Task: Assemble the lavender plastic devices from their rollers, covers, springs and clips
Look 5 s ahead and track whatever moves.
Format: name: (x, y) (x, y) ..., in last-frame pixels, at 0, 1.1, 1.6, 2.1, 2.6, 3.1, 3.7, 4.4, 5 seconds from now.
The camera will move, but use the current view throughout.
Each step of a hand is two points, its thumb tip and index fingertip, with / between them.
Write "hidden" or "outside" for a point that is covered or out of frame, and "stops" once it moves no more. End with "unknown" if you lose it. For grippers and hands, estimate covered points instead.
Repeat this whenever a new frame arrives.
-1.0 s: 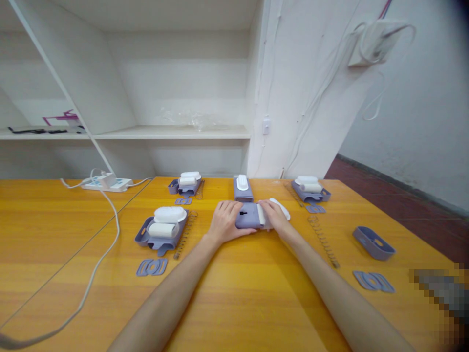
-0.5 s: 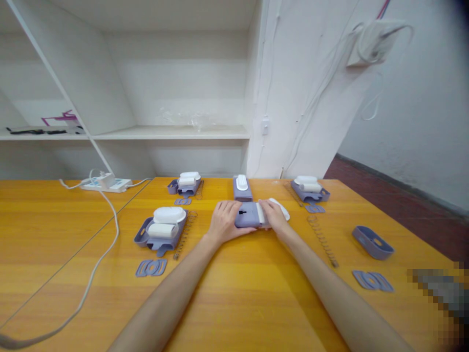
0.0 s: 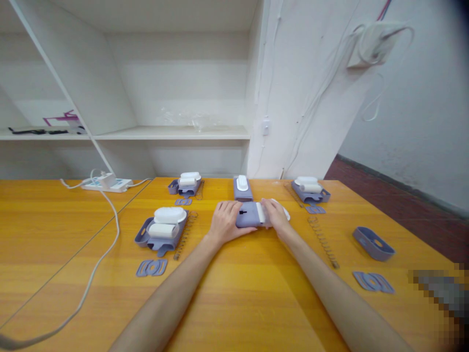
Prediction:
white oval cover: (284, 212) (284, 212) (284, 212) (284, 212) (284, 212) (284, 212) (284, 212) (274, 206) (276, 204)
right hand: (262, 200)/(260, 208) (255, 202)/(255, 203) (251, 207)/(254, 205) (251, 208)/(253, 206) (253, 208)/(256, 207) (256, 210)/(258, 208) (260, 209)/(258, 209) (271, 205)/(276, 194) (273, 205)/(276, 197)

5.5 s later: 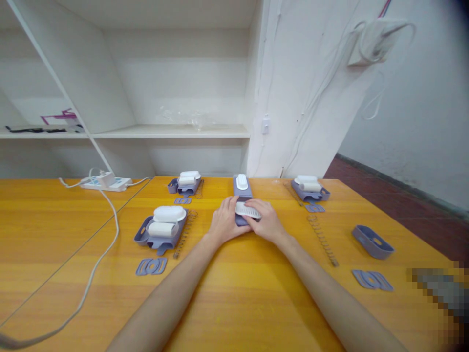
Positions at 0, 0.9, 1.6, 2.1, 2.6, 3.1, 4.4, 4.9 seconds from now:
left hand: (252, 225)/(241, 197) (252, 227)/(242, 198) (252, 221)/(238, 197) (249, 217)/(231, 202) (248, 218)/(234, 200) (247, 219)/(237, 201) stops
right hand: (247, 214)/(244, 205) (247, 216)/(242, 205) (250, 213)/(251, 200) (251, 212)/(254, 203) (252, 212)/(254, 203) (252, 211)/(254, 203) (252, 212)/(255, 205) (251, 214)/(255, 207)

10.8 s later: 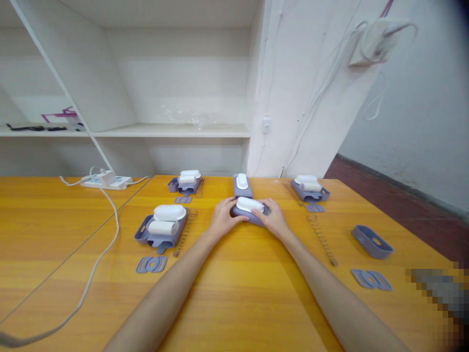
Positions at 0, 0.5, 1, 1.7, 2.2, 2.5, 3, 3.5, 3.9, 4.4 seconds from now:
left hand: (248, 219)/(241, 201) (247, 219)/(241, 205) (251, 217)/(239, 204) (233, 201)/(228, 212) (235, 203)/(228, 216) stops
right hand: (252, 210)/(255, 204) (249, 215)/(257, 196) (266, 200)/(262, 198) (274, 199)/(272, 212) (268, 201)/(270, 214) (268, 201)/(270, 215) (267, 201)/(268, 214) (264, 201)/(267, 213) (293, 206)/(293, 202) (310, 219)/(301, 207)

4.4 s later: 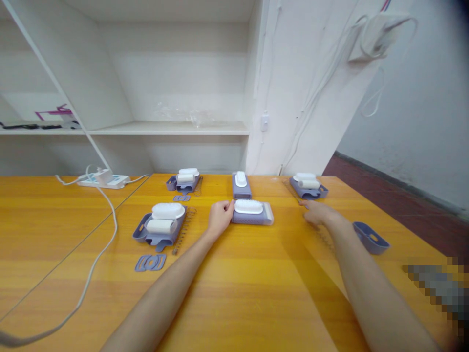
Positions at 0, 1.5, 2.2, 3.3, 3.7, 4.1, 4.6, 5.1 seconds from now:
long metal spring: (322, 236) (274, 189) (294, 175) (305, 219) (308, 232) (262, 216) (278, 206) (277, 206)
flat lavender clip: (371, 275) (371, 275) (371, 275) (371, 275) (337, 260) (247, 232) (252, 235) (256, 224)
left hand: (234, 201)/(226, 214) (234, 201)/(226, 214) (234, 201)/(227, 214) (233, 201)/(226, 213) (233, 200)/(227, 214) (242, 211)/(239, 219) (267, 250)/(257, 235) (263, 243)/(257, 234)
right hand: (309, 216)/(299, 204) (286, 184)/(285, 173) (289, 179)/(291, 176) unknown

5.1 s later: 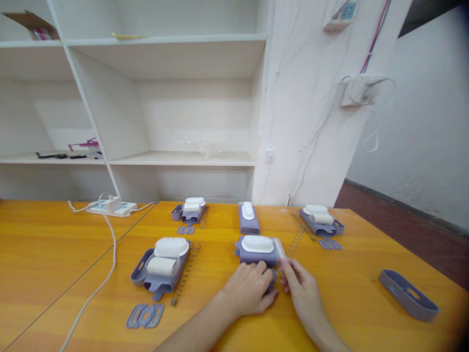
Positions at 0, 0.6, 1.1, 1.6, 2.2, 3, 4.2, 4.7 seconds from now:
long metal spring: (292, 251) (289, 251) (289, 253) (289, 258) (290, 262) (281, 262) (291, 272) (297, 275)
left hand: (277, 296)/(269, 282) (262, 292)/(270, 281) (259, 289)/(266, 282) (259, 284)/(261, 281) (257, 279)/(259, 281) (259, 280)/(260, 280) (264, 282)/(264, 267) (271, 281)/(263, 262)
right hand: (282, 262)/(277, 264) (279, 263)/(276, 267) (276, 263)/(273, 270) (272, 268)/(270, 270) (270, 270)/(271, 271) (269, 278)/(267, 268) (268, 275)/(272, 276) (270, 273)/(278, 274)

